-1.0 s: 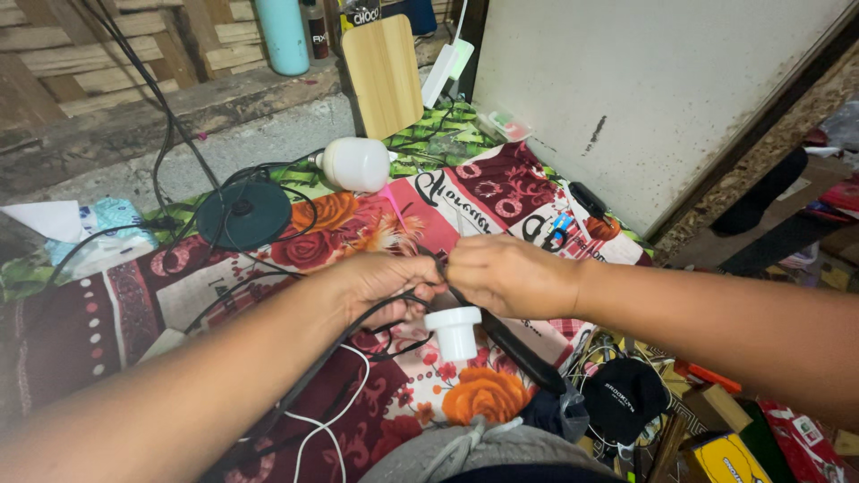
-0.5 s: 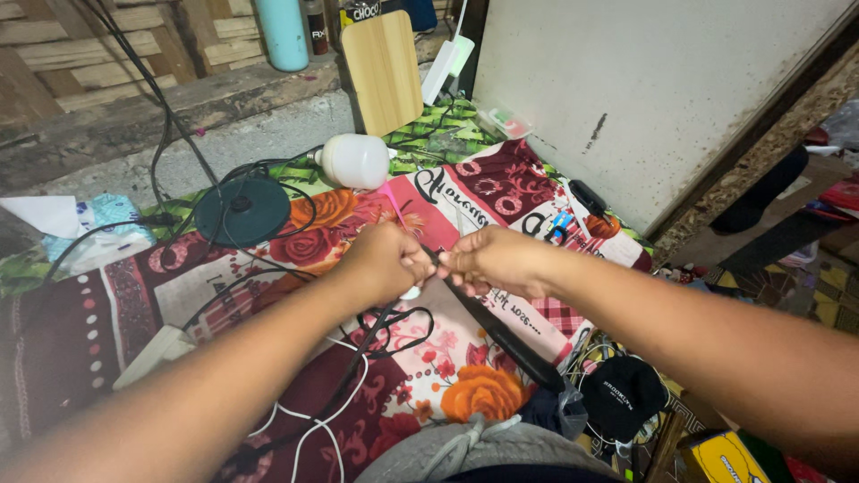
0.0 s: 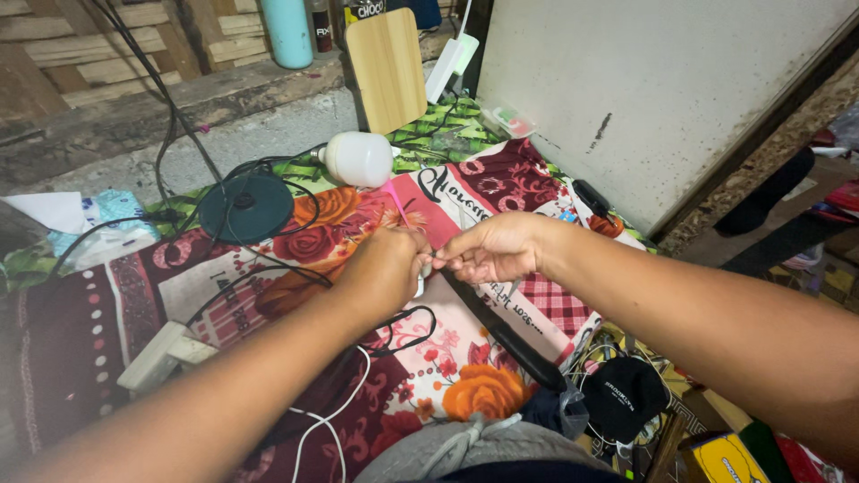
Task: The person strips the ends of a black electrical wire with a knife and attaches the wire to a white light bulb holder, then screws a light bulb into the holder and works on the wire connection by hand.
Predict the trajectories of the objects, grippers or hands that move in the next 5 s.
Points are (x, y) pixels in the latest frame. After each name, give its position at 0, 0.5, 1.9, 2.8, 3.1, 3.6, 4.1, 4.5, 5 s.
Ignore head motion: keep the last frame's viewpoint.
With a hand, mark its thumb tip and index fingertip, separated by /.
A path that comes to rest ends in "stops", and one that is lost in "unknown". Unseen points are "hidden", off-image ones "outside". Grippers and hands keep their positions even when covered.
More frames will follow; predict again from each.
white light bulb holder: (420, 282) (415, 320) (379, 258) (378, 254) (381, 255) (377, 257) (372, 256) (403, 279) (406, 259)
black electrical wire: (396, 322) (379, 328) (421, 322) (415, 323) (417, 322) (417, 323) (415, 323) (399, 322) (388, 327)
black-handled knife: (491, 323) (491, 323) (462, 319) (445, 305) (450, 305) (455, 307) (486, 289) (508, 304) (503, 324)
left hand: (425, 257)/(424, 259) (431, 285)/(427, 288) (413, 290)/(410, 283) (404, 283)/(406, 285) (405, 285)/(406, 287) (405, 282)/(405, 287) (404, 280)/(402, 281) (405, 268)/(401, 266) (407, 257)/(403, 247)
right hand: (445, 253)/(441, 265) (454, 287)/(454, 280) (474, 341)/(483, 336) (474, 358)/(450, 301) (474, 353)/(450, 295) (467, 362)/(454, 298) (497, 321)/(491, 285) (465, 254)/(471, 253) (428, 234)/(426, 258)

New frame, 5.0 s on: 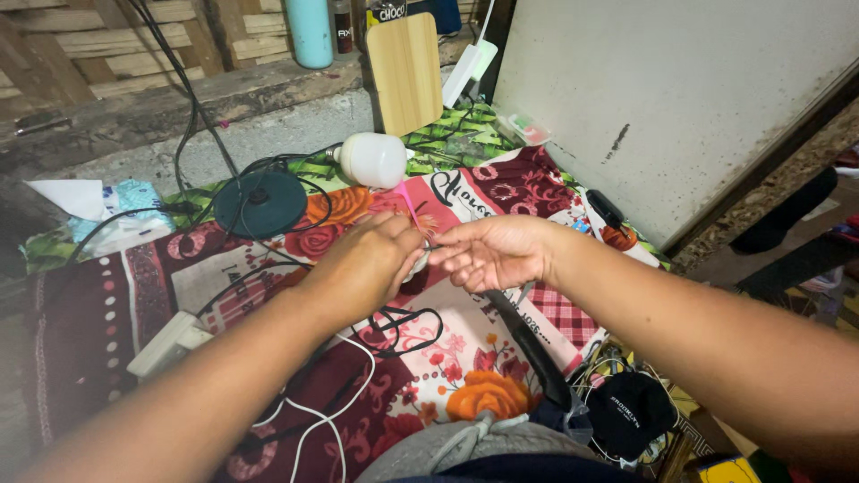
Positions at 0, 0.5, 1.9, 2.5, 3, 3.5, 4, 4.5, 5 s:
white light bulb holder: (417, 262) (414, 269) (427, 317) (432, 305) (412, 302) (417, 308) (422, 314) stops
black electrical wire: (396, 329) (392, 331) (391, 330) (390, 329) (394, 328) (394, 342) (385, 337) (385, 344) (388, 331)
left hand: (418, 259)/(415, 249) (416, 254)/(419, 241) (431, 287)/(432, 284) (434, 274)/(435, 273) (438, 281)/(425, 283) (439, 286)/(439, 278) (433, 295)/(436, 298) (436, 291)/(436, 291) (434, 288)/(435, 285)
right hand: (440, 237)/(438, 262) (442, 244)/(431, 257) (450, 281)/(453, 285) (450, 272)/(450, 272) (456, 275)/(460, 273) (456, 273)/(453, 276) (454, 288)/(452, 293) (456, 276)/(452, 280) (457, 285)/(455, 287)

